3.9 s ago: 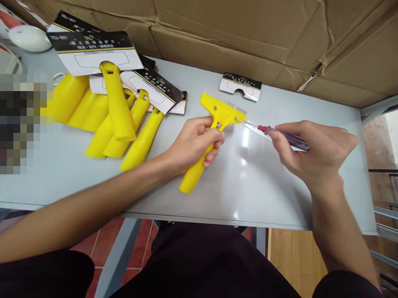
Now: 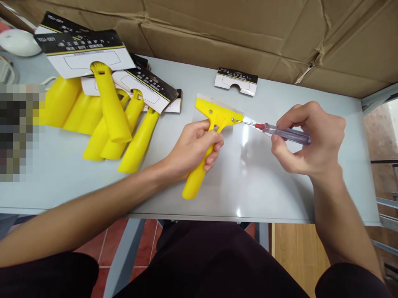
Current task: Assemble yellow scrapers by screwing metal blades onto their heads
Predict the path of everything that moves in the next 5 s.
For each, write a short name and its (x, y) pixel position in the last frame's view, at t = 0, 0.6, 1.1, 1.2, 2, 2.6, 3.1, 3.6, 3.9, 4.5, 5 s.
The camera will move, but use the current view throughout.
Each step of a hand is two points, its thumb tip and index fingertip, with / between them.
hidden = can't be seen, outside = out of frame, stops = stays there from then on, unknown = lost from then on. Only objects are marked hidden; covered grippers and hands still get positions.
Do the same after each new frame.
screwdriver with purple handle: (277, 132) (275, 124) (273, 126) (273, 126) (273, 126) (271, 125) (272, 124) (269, 127) (272, 129) (275, 128) (274, 124)
right hand: (271, 133)/(278, 135) (270, 121)/(278, 127) (266, 123)/(279, 131) (266, 124)/(280, 130) (266, 124)/(278, 130) (270, 128)/(267, 130) (275, 118)/(271, 126) (262, 130)/(266, 130) (265, 129)/(273, 131) (271, 124)/(278, 130) (268, 123)/(274, 132)

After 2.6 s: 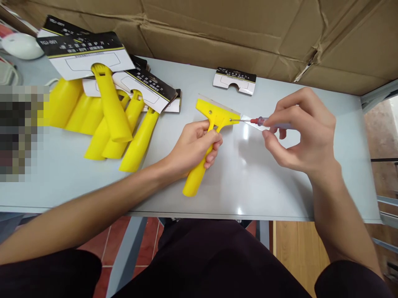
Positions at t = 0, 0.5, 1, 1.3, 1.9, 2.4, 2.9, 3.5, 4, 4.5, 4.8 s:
screwdriver with purple handle: (269, 123) (270, 122) (267, 125) (270, 127) (273, 125) (272, 122) (272, 127) (272, 127) (271, 128) (273, 127) (270, 134)
right hand: (268, 126)/(265, 128) (273, 115)/(269, 124) (260, 128)/(264, 129) (263, 127)/(271, 129) (268, 122)/(276, 128) (265, 121)/(271, 130) (266, 128)/(274, 130) (267, 132)/(274, 130) (266, 133)/(270, 129) (267, 132)/(269, 129) (264, 138)/(265, 139)

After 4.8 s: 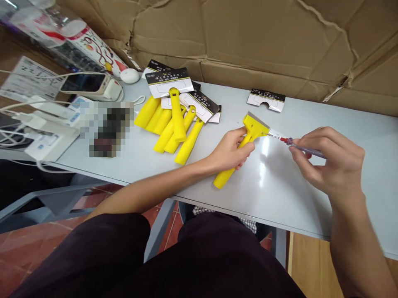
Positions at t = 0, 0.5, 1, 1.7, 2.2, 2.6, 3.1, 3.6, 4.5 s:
screwdriver with purple handle: (297, 147) (298, 141) (304, 145) (298, 150) (314, 139) (311, 142) (307, 141) stops
left hand: (253, 149)/(251, 144) (253, 147)/(250, 146) (255, 150)/(253, 148) (255, 149)/(254, 144) (254, 140)/(258, 127) (251, 142)/(257, 116) (253, 138)/(262, 123) (266, 140)/(251, 113) (263, 140)/(249, 114)
right hand: (291, 149)/(293, 150) (300, 146)/(299, 147) (299, 147)/(308, 144) (293, 152)/(288, 145) (311, 142)/(305, 140) (310, 144)/(304, 141) (306, 145)/(302, 142) (305, 146)/(301, 143) (304, 147)/(300, 142)

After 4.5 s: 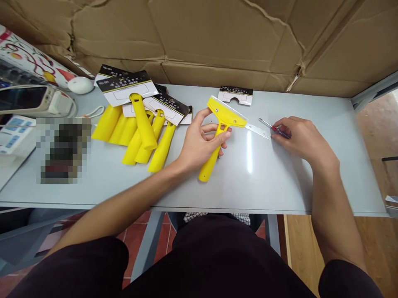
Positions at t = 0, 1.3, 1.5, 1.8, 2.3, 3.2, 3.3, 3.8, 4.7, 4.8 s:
yellow scraper with metal blade: (220, 132) (192, 109) (193, 110) (207, 126) (212, 131) (222, 140) stops
screwdriver with purple handle: (277, 129) (283, 139) stops
small metal screw: hidden hidden hidden (238, 143) (240, 138) (237, 133) stops
left hand: (234, 134)/(219, 111) (210, 102)/(193, 94) (213, 106)/(195, 97) (223, 120)/(209, 110) (228, 129)/(218, 117) (237, 144)/(226, 130) stops
right hand: (276, 135)/(273, 131) (207, 145)/(206, 149) (218, 144)/(216, 151) (245, 142)/(239, 146) (248, 140)/(240, 143) (241, 132)/(240, 133) (241, 132)/(240, 134) (242, 132)/(236, 137) (242, 131)/(240, 135) (242, 131)/(240, 136)

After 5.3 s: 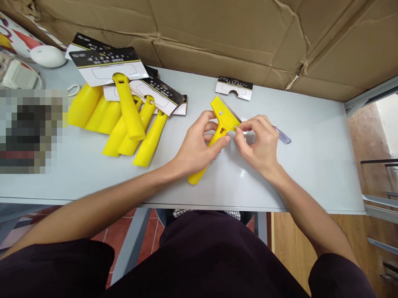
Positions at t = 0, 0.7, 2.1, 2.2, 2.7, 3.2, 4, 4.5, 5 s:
yellow scraper with metal blade: (218, 135) (218, 135) (217, 135) (217, 135) (220, 129) (225, 124) (216, 125) (214, 126) (218, 130)
small metal screw: (236, 128) (236, 128) (235, 128) (236, 128) (242, 142) (242, 142) (242, 142) (242, 142) (242, 138)
left hand: (239, 140)/(222, 124) (236, 141)/(222, 126) (233, 139)/(227, 124) (234, 138)/(227, 123) (228, 131)/(225, 125) (223, 135)/(233, 125) (225, 125)/(224, 104) (220, 119)/(218, 108) (226, 126)/(222, 114)
right hand: (240, 128)/(239, 135) (241, 127)/(239, 131) (243, 134)/(235, 132) (245, 132)/(238, 132) (247, 127)/(245, 121) (242, 126)/(243, 124) (265, 118)/(259, 121) (266, 129)/(260, 130) (248, 136)/(242, 140)

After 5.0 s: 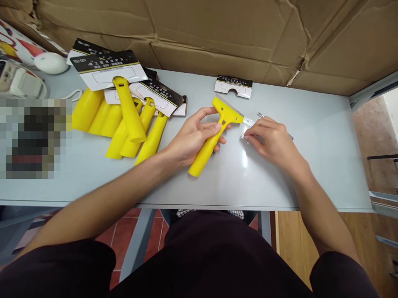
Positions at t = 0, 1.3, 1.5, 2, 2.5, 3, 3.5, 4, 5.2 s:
yellow scraper with metal blade: (218, 130) (230, 148) (230, 147) (231, 148) (231, 148) (226, 143) stops
screwdriver with purple handle: (277, 127) (277, 127) (277, 127) (277, 127) (277, 127) (276, 126) (269, 125) (260, 129) (269, 133)
small metal screw: (242, 137) (239, 131) (239, 131) (237, 131) (235, 128) (226, 122) (225, 122) (226, 124) (229, 135)
left hand: (226, 126)/(222, 113) (243, 146)/(235, 134) (242, 145)/(235, 135) (240, 145)/(236, 136) (237, 143)/(234, 134) (233, 137)/(228, 128) (232, 137)/(228, 127) (233, 138)/(227, 129) (236, 140)/(227, 121)
right hand: (249, 135)/(243, 139) (242, 129)/(241, 133) (243, 129)/(242, 133) (244, 129)/(239, 132) (260, 119)/(256, 122) (274, 127)/(271, 126) (263, 126)/(255, 122) (257, 131)/(249, 128) (262, 134)/(263, 136)

